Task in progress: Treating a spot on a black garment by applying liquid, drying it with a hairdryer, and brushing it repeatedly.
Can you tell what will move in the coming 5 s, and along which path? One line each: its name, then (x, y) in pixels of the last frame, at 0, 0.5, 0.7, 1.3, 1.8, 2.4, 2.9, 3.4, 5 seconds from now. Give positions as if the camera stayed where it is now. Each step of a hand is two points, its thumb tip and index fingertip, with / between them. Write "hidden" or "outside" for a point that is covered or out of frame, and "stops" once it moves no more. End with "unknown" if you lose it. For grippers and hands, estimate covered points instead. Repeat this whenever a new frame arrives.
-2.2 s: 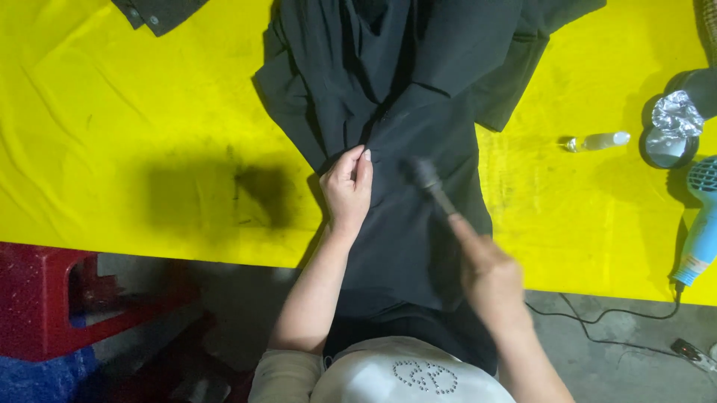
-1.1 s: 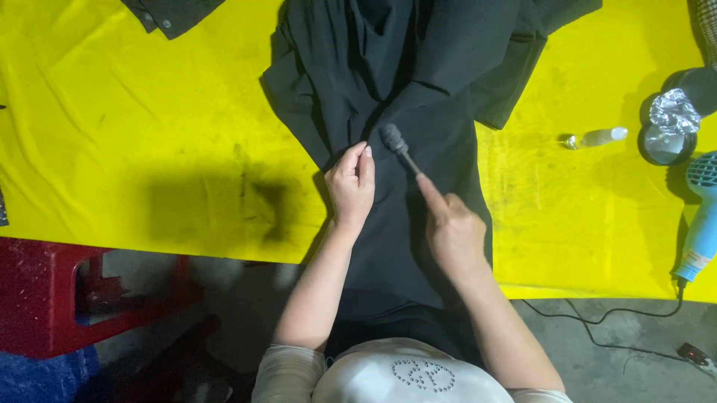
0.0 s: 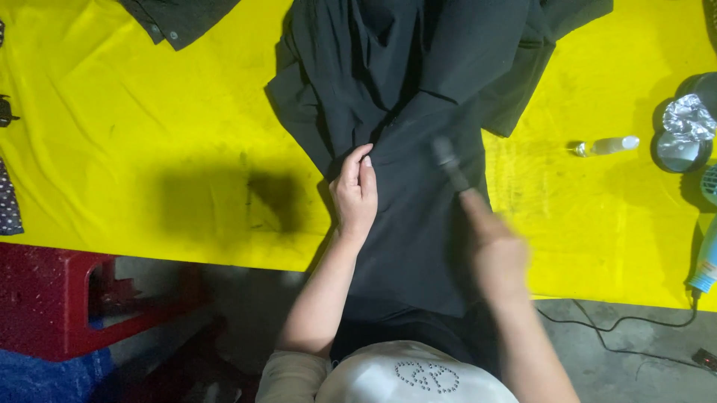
cloth-tipped stick brush: (454, 171) (458, 147) (436, 190) (555, 171) (554, 182) stops
small clear spray bottle: (607, 146) (607, 146) (607, 146) (607, 146) (613, 142) (467, 176) (413, 174) (428, 182) (607, 147)
left hand: (366, 161)/(371, 145) (362, 161)/(368, 143) (361, 160)/(368, 142) (389, 177)/(370, 145) (377, 192)/(362, 168) (376, 193)/(359, 166) (374, 196)/(361, 169) stops
right hand: (483, 225)/(464, 197) (484, 203)/(470, 170) (471, 245)/(450, 217) (569, 221)/(568, 206) (598, 150)/(615, 137) (452, 195)/(454, 155) (435, 186)/(403, 162) (431, 202)/(416, 169) (569, 195)/(594, 191)

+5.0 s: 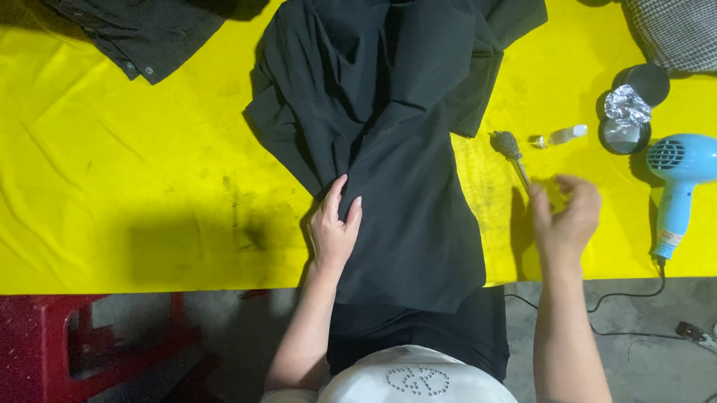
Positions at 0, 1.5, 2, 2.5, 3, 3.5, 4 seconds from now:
cloth-tipped stick brush: (520, 170) hidden (464, 198) (460, 153) (446, 152) (418, 212) (390, 227)

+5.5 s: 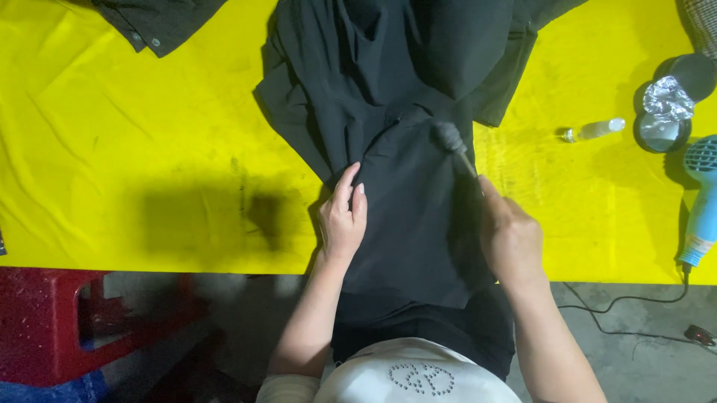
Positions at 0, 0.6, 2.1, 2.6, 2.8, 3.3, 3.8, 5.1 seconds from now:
cloth-tipped stick brush: (463, 158) (466, 129) (473, 136) (492, 127) (416, 186) (460, 189) (437, 132) (486, 143)
right hand: (489, 208)/(472, 180) (483, 179)/(469, 150) (493, 182)/(482, 160) (514, 179)/(499, 149) (472, 221)/(451, 197) (501, 227)/(479, 205) (480, 177)/(457, 151) (508, 202)/(488, 166)

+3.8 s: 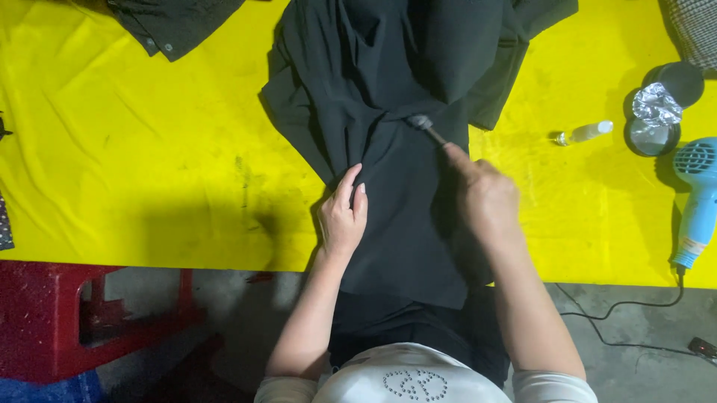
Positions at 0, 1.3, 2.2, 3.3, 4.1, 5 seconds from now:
cloth-tipped stick brush: (434, 133) (484, 141) (428, 201) (418, 159) (475, 183) (568, 160)
right hand: (475, 176)/(452, 151) (502, 200)/(482, 165) (477, 234)/(451, 211) (470, 198)/(446, 173) (512, 224)/(490, 198) (567, 205)/(571, 189)

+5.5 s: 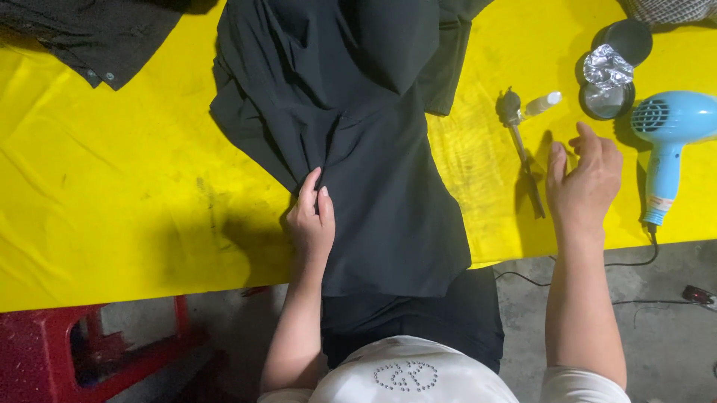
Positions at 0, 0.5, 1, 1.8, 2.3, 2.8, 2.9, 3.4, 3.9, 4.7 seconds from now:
cloth-tipped stick brush: (521, 149) (521, 149) (521, 149) (521, 149) (521, 149) (521, 149) (521, 149) (504, 146) hidden hidden
blue hairdryer: (669, 140) (672, 136) (640, 165) (456, 177) (700, 161) (664, 136) (662, 138) (649, 146) stops
black garment: (353, 116) (355, 113) (342, 126) (339, 129) (345, 124) (350, 122) (349, 121) (352, 120) (352, 120) (347, 124)
right hand: (557, 143)/(580, 126) (643, 172)/(697, 170) (658, 222)/(650, 195) (459, 233)/(463, 180) (682, 187)/(701, 185) (640, 161)/(675, 171) (637, 163)/(686, 162) (530, 171)/(534, 173) unknown

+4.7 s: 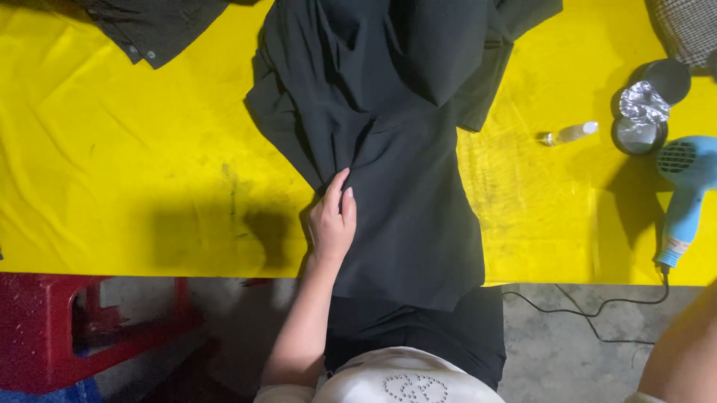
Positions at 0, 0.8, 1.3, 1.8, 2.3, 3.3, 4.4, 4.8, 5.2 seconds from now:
cloth-tipped stick brush: hidden (438, 175) (440, 147) (450, 178) (439, 136) (402, 222) (375, 170) (405, 145) (433, 185)
left hand: (350, 193)/(350, 173) (351, 225)/(340, 196) (350, 225)/(341, 202) (386, 134)/(377, 110) (359, 116)/(363, 110) (360, 136)/(349, 112) (334, 217)/(330, 207) (335, 215)/(333, 211) (335, 214)/(334, 213)

